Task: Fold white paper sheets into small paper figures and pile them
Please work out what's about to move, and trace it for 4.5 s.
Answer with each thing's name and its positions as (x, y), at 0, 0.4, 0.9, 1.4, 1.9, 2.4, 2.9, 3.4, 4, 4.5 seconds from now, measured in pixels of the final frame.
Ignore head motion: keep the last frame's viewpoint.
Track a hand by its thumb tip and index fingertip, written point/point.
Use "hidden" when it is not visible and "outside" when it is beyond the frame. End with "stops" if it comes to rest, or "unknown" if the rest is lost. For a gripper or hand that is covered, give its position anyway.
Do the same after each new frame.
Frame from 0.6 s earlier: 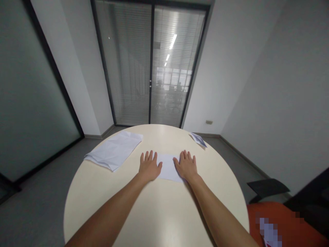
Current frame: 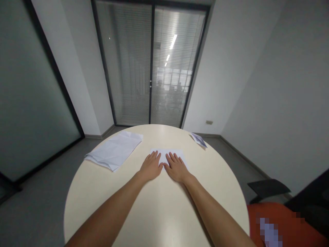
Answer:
white paper sheet: (168, 160) (167, 160) (166, 160) (167, 159) (168, 159) (166, 158) (166, 156) (166, 156) (166, 155) (166, 153)
left hand: (162, 163)/(160, 154) (164, 166)/(159, 154) (161, 164)/(159, 154) (161, 164)/(160, 153) (163, 168)/(161, 157) (164, 169)/(162, 159) (163, 167)/(167, 168) (162, 166)/(164, 167) (162, 166)/(163, 166) (153, 152)/(155, 152)
right hand: (164, 163)/(167, 155) (173, 160)/(182, 153) (166, 163)/(171, 154) (169, 162)/(175, 153) (176, 169)/(179, 155) (169, 171)/(168, 162) (170, 172)/(167, 162) (169, 172)/(167, 163) (170, 165)/(169, 164) (175, 158)/(173, 159)

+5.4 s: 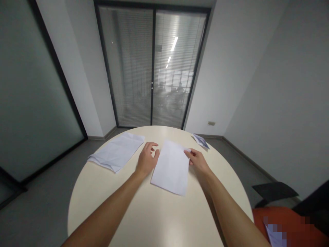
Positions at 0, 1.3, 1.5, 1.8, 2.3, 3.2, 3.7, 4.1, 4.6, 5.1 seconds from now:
white paper sheet: (172, 167) (170, 167) (173, 172) (172, 174) (169, 168) (163, 158) (163, 156) (165, 156) (166, 158) (167, 158)
left hand: (157, 150)/(158, 146) (165, 169)/(165, 159) (164, 168)/(168, 162) (161, 164)/(164, 151) (166, 166)/(166, 157) (161, 163)/(164, 160) (166, 170)/(166, 167) (164, 164)/(164, 166) (162, 164)/(162, 165) (163, 166)/(166, 163)
right hand: (184, 151)/(185, 155) (172, 165)/(172, 155) (167, 170)/(165, 159) (165, 175)/(163, 160) (170, 166)/(173, 153) (168, 172)/(166, 162) (172, 173)/(170, 164) (176, 163)/(177, 170) (176, 161)/(177, 165) (177, 161)/(175, 158)

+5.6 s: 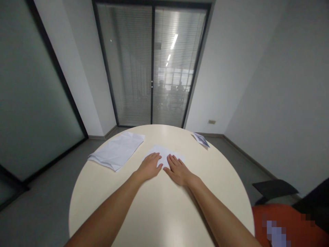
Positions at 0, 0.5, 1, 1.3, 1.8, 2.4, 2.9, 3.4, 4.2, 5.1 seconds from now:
left hand: (161, 164)/(161, 157) (162, 165)/(166, 162) (162, 166)/(166, 162) (162, 164)/(165, 159) (159, 161)/(160, 156) (157, 160)/(161, 156) (156, 163)/(163, 157) (164, 166)/(168, 162) (161, 166)/(167, 160) (163, 164)/(165, 159)
right hand: (164, 168)/(168, 157) (167, 166)/(165, 158) (168, 166)/(168, 157) (169, 166)/(168, 157) (163, 173)/(163, 161) (163, 172)/(162, 162) (176, 162)/(175, 158) (171, 163)/(169, 157) (172, 164)/(170, 158) (167, 167)/(169, 157)

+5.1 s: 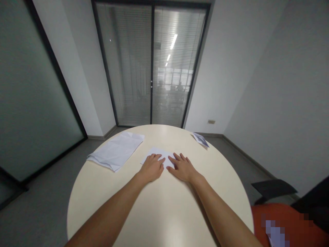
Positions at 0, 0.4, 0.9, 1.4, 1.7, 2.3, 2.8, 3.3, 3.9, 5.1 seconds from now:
left hand: (163, 164)/(165, 159) (164, 165)/(166, 162) (165, 169)/(167, 164) (164, 165)/(166, 163) (163, 164)/(167, 162) (164, 165)/(166, 163) (166, 169)/(168, 169) (163, 167)/(167, 161) (163, 166)/(166, 159) (162, 164)/(166, 162)
right hand: (167, 167)/(169, 157) (170, 164)/(172, 155) (171, 162)/(171, 154) (175, 163)/(182, 156) (171, 166)/(181, 158) (170, 166)/(178, 157) (170, 167)/(172, 156) (170, 168)/(169, 158) (169, 176)/(165, 164) (169, 179)/(168, 160)

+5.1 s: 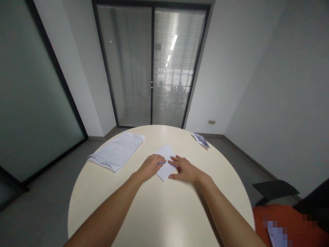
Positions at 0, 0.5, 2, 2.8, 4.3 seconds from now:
left hand: (162, 164)/(166, 162) (166, 164)/(167, 165) (160, 161)/(159, 162) stops
right hand: (170, 179)/(168, 161) (171, 175)/(170, 160) (174, 165)/(175, 167) (173, 169)/(170, 166) (169, 170)/(166, 159)

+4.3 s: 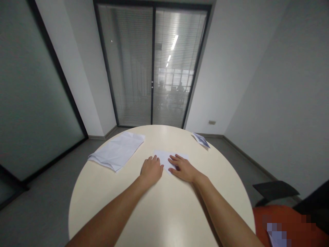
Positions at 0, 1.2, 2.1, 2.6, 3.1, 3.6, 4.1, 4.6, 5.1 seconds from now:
left hand: (163, 165)/(160, 161) (160, 165)/(165, 167) (164, 170)/(170, 172) (160, 164)/(165, 164) (167, 168)/(167, 162) (170, 171)/(171, 165) (167, 169)/(167, 160) stops
right hand: (170, 170)/(167, 160) (170, 175)/(169, 158) (175, 172)/(169, 158) (176, 173)/(170, 159) (175, 173)/(170, 157) (173, 173)/(169, 156) (171, 172)/(170, 158) (169, 172)/(172, 156) (178, 164)/(175, 156)

